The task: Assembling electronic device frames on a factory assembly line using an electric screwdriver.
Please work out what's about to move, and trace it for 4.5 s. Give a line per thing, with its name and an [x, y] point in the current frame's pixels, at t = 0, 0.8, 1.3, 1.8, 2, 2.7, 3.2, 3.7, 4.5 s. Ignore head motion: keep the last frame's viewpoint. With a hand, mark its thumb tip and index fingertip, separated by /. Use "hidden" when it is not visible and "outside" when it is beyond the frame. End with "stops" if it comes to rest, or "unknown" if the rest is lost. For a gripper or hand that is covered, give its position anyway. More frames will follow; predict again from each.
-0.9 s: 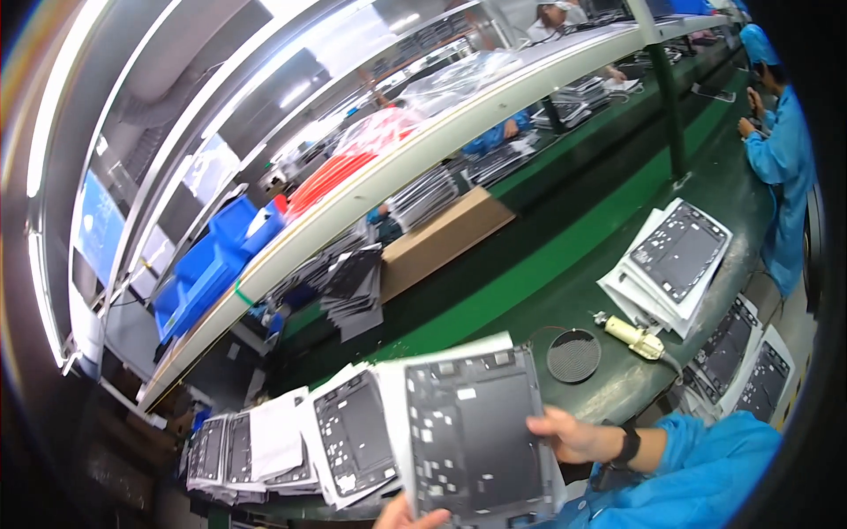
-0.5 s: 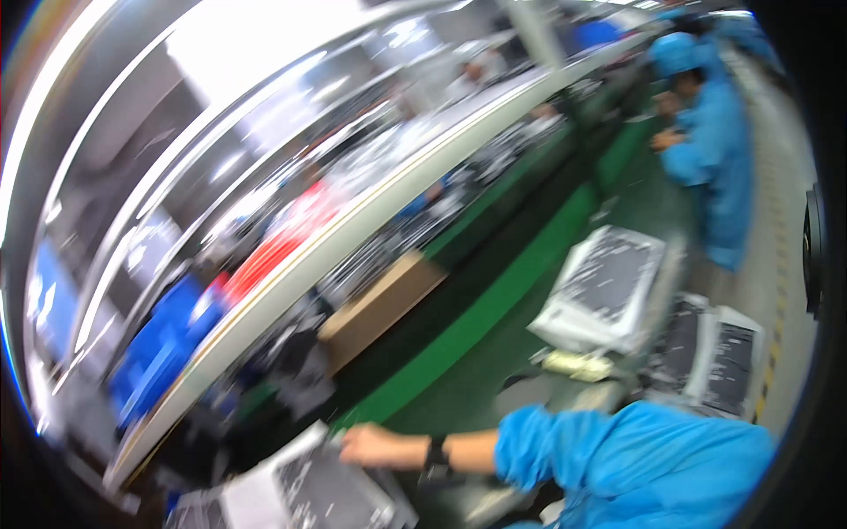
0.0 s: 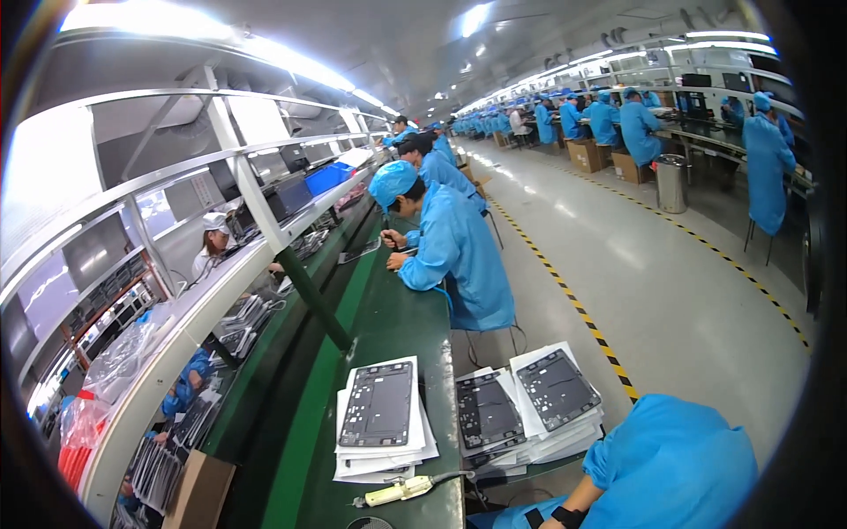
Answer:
left hand: outside outside outside/[360, 523] [375, 505]/[379, 500] outside unknown
right hand: outside outside outside [454, 503]/[455, 506] [486, 517]/[487, 520] [515, 422]/[516, 427] outside unknown

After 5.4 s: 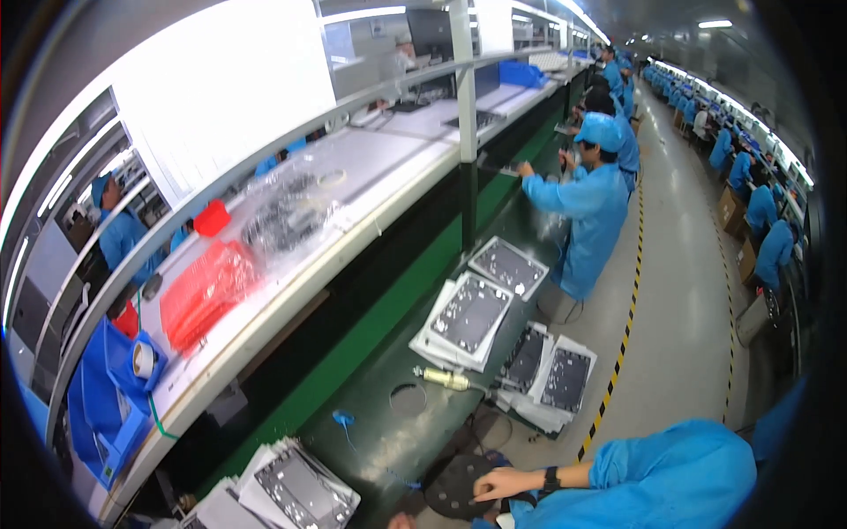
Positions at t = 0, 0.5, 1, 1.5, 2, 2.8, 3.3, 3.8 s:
left hand: [403, 516]/[402, 511] [415, 509]/[415, 506] [415, 514]/[414, 508] [449, 491]/[449, 483] [547, 412]/[549, 406] [512, 493]/[504, 488] [545, 501]/[552, 497] [529, 510]/[542, 516]
right hand: [477, 500]/[480, 495] outside outside outside outside [446, 471]/[451, 473] [470, 493]/[476, 495] [533, 523]/[514, 519]

